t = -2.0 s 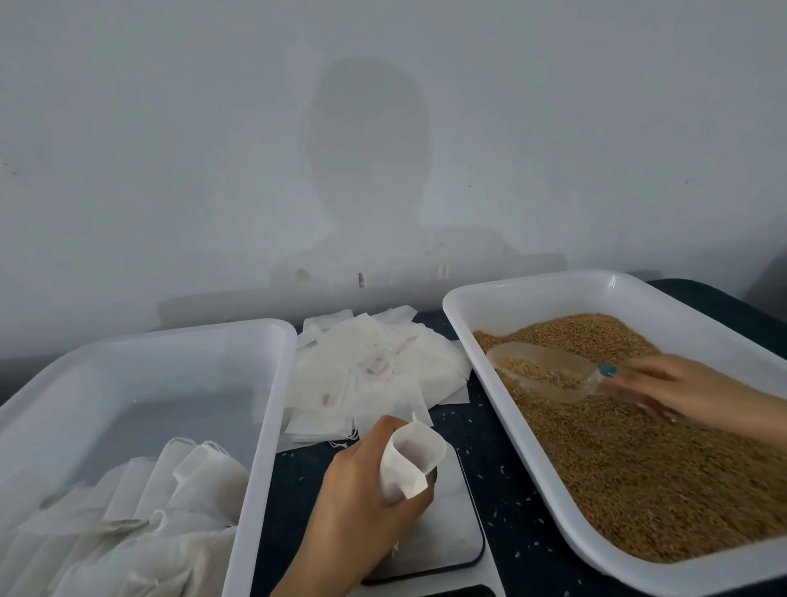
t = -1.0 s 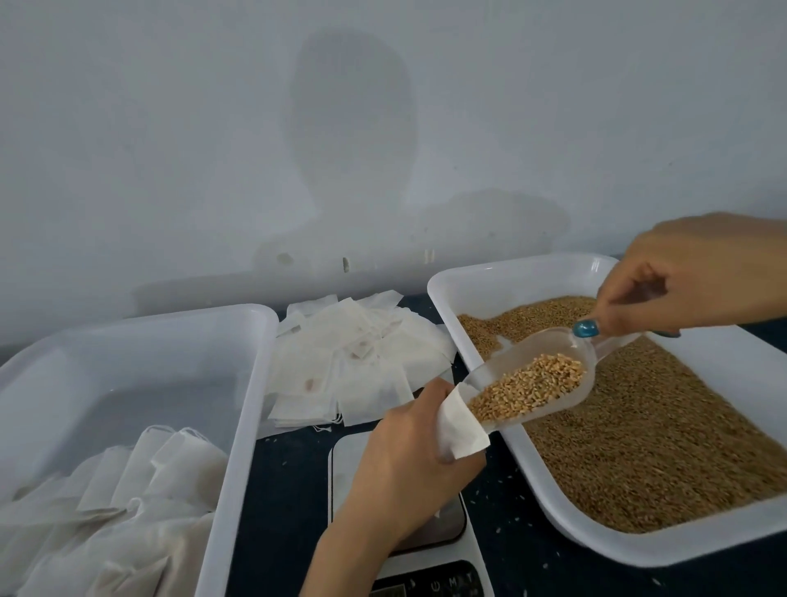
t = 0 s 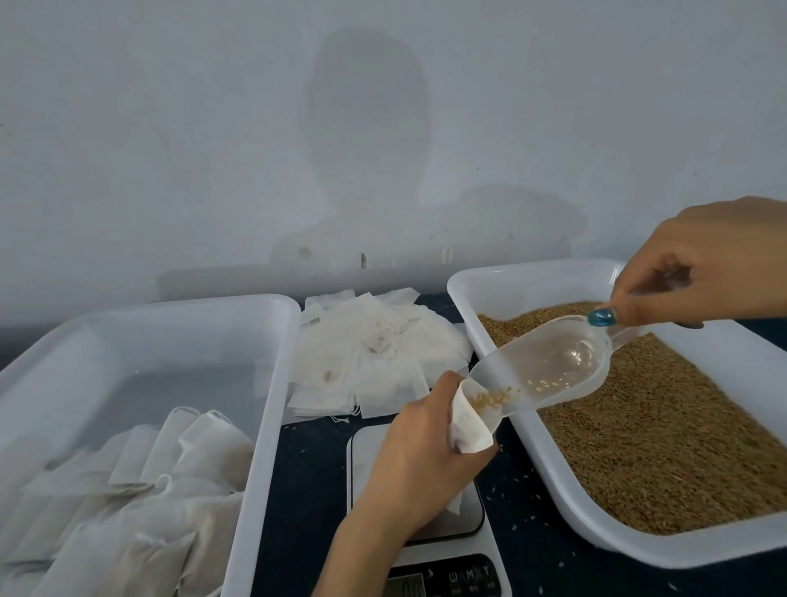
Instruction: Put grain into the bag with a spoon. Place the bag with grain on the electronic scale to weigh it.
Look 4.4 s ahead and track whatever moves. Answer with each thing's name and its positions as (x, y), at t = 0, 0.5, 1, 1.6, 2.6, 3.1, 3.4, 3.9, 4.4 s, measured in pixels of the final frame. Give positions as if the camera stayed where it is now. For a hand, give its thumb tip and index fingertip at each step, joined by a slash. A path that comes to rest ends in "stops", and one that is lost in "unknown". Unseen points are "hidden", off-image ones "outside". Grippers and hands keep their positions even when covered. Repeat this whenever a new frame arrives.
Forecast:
clear plastic scoop: (569, 358) (596, 367) (610, 404) stops
small white drawstring bag: (467, 431) (441, 422) (401, 418) (403, 417) (407, 445) (407, 445) (410, 444) (340, 397) (215, 436)
left hand: (495, 437)/(480, 406) (466, 408)/(464, 405) (416, 365)/(423, 401) (386, 392)/(392, 402) (360, 394)/(370, 389) (352, 392)/(359, 388) (395, 410)/(382, 389) (320, 375)/(315, 350) (180, 449)/(174, 461)
right hand: (640, 289)/(601, 319) outside/(643, 591) (662, 450)/(666, 442) (397, 420)/(403, 419) (451, 414)/(442, 391) (453, 412)/(447, 387) (427, 428)/(430, 379) (338, 357)/(353, 382) (203, 404)/(221, 416)

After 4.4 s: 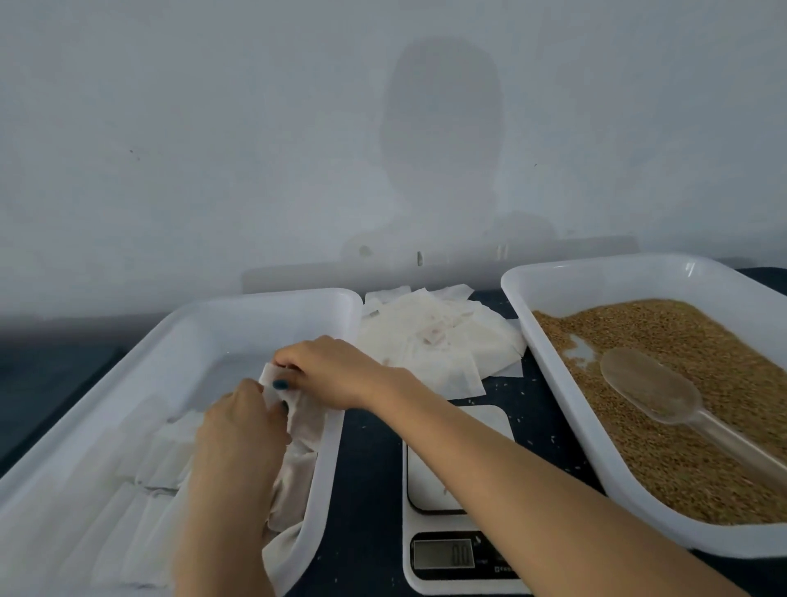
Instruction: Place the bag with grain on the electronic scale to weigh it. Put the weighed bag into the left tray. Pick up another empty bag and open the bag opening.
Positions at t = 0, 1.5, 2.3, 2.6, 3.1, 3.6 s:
small white drawstring bag: (295, 404) (288, 420) stops
small white drawstring bag: (451, 374) (450, 374) (462, 398) (462, 399) (454, 397) (453, 404)
left hand: (269, 411)/(264, 421) (427, 383)/(432, 375) (453, 417)/(455, 361) (446, 409)/(452, 373) (445, 409)/(450, 368) (465, 424)/(465, 373)
right hand: (286, 377)/(301, 386) (465, 367)/(478, 368) (458, 402)/(505, 408) (454, 402)/(469, 386) (434, 417)/(450, 402) (453, 399)/(469, 398)

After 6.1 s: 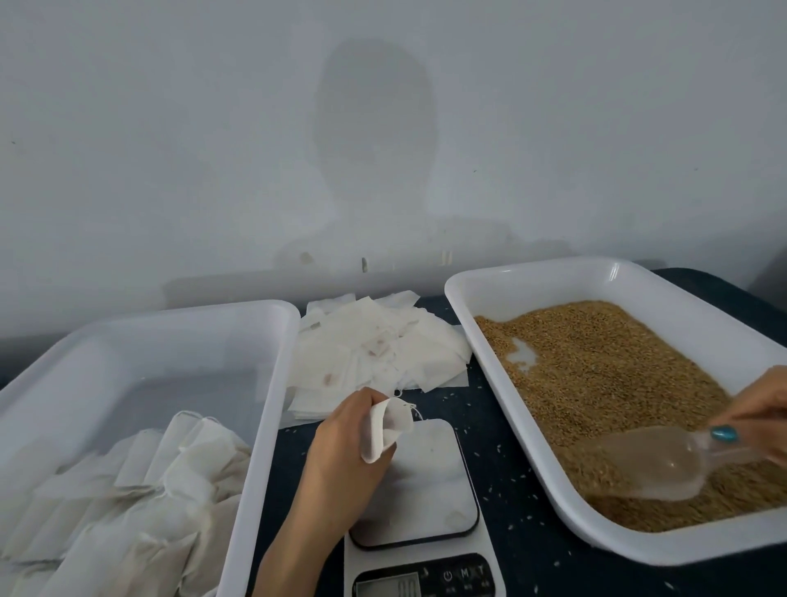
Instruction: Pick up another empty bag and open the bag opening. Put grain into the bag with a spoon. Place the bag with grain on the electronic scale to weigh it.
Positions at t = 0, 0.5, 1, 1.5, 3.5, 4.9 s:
clear plastic scoop: hidden hidden hidden (572, 365) (627, 418) (627, 418)
small white drawstring bag: hidden hidden hidden (477, 420) hidden (403, 456)

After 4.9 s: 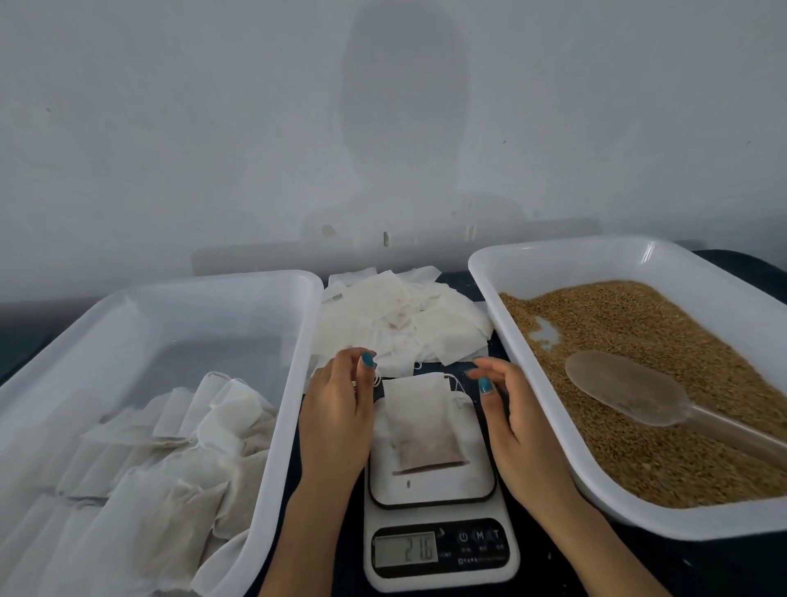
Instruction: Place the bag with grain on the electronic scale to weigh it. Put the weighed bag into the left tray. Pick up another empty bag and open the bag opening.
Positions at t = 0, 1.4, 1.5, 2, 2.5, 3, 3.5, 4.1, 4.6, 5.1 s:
small white drawstring bag: (422, 423) (243, 358) (237, 386) (231, 404) stops
small white drawstring bag: hidden hidden hidden hidden hidden (386, 354) (383, 354) (384, 358) (423, 322) (446, 352)
left hand: (365, 358)/(373, 356) (205, 346)/(200, 350) (193, 393)/(191, 380) (205, 400)/(187, 380) (399, 360)/(411, 331) (349, 368)/(342, 339) (345, 362)/(347, 356) (353, 381)/(364, 341) (386, 344)/(383, 312) (430, 377)/(444, 351)
right hand: (484, 389)/(474, 362) (247, 324)/(269, 343) (243, 347)/(257, 364) (234, 387)/(247, 362) (423, 349)/(405, 338) (475, 366)/(459, 367) (468, 364)/(454, 365) (466, 373)/(453, 364) (431, 371)/(431, 341) (464, 348)/(448, 352)

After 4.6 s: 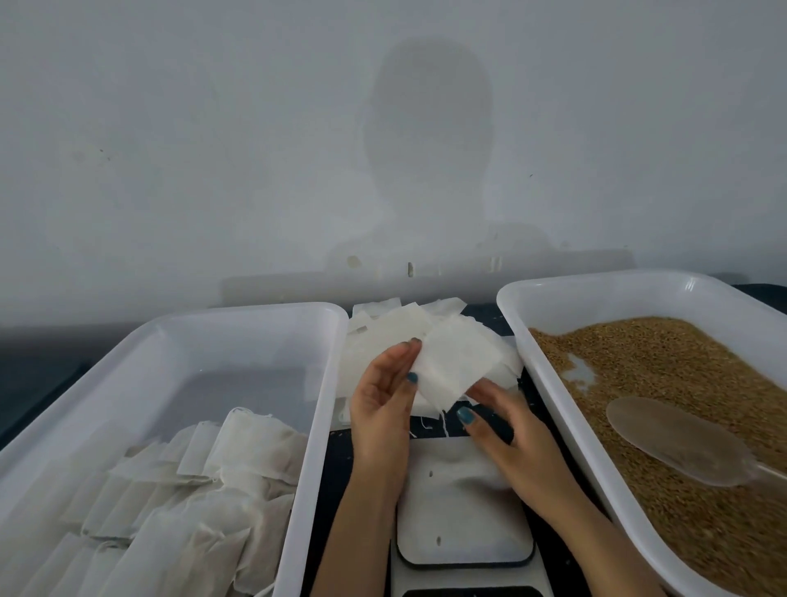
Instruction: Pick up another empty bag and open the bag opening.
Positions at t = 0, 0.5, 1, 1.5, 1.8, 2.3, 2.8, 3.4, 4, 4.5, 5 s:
small white drawstring bag: (451, 361) (475, 393) (463, 399) (479, 405) (479, 401) (469, 404) (468, 403) (479, 399) (451, 405) (462, 405) (439, 428)
left hand: (413, 383)/(411, 350) (460, 420)/(475, 395) (469, 398)/(469, 377) (474, 430)/(481, 376) (474, 428)/(481, 374) (467, 423)/(471, 377) (474, 425)/(471, 378) (476, 425)/(477, 377) (437, 407)/(455, 364) (450, 421)/(475, 367) (455, 442)/(431, 411)
right hand: (462, 416)/(460, 382) (497, 392)/(479, 394) (480, 401)/(467, 390) (471, 402)/(485, 425) (480, 399)/(470, 408) (459, 417)/(456, 399) (456, 421)/(461, 409) (473, 414)/(470, 382) (456, 441)/(456, 435) (462, 409)/(471, 423) (459, 416)/(464, 404)

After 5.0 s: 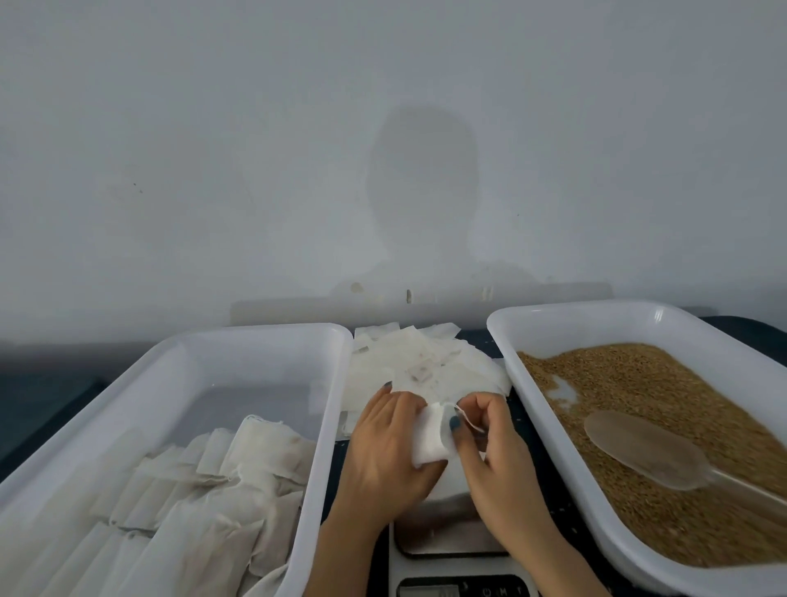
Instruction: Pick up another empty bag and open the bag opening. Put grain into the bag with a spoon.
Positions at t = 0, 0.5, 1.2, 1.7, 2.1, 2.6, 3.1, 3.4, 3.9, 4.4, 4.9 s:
clear plastic scoop: (673, 462) (673, 461) (697, 447) (695, 506) (678, 496) (688, 445) (558, 419) (544, 410) (523, 396) (603, 374) (641, 448)
small white drawstring bag: (434, 433) (418, 433) (419, 440) (421, 441) (424, 443) (453, 448) (455, 455) (459, 460) (456, 474) (433, 472) (426, 458)
left hand: (447, 445)/(427, 418) (433, 449)/(413, 421) (440, 451)/(419, 423) (440, 454)/(423, 424) (443, 456)/(427, 427) (474, 472)/(449, 444) (477, 487)/(454, 438) (479, 488)/(456, 439) (479, 479)/(461, 439) (432, 433)/(433, 439) (440, 419)/(433, 425)
right hand: (451, 420)/(456, 409) (698, 487)/(698, 444) (737, 451)/(729, 441) (738, 517)/(723, 508) (724, 505)/(698, 501) (758, 462)/(713, 447) (617, 421)/(579, 417) (595, 399)/(564, 397) (548, 376)/(530, 357) (649, 383)/(617, 381) (612, 434)/(598, 402)

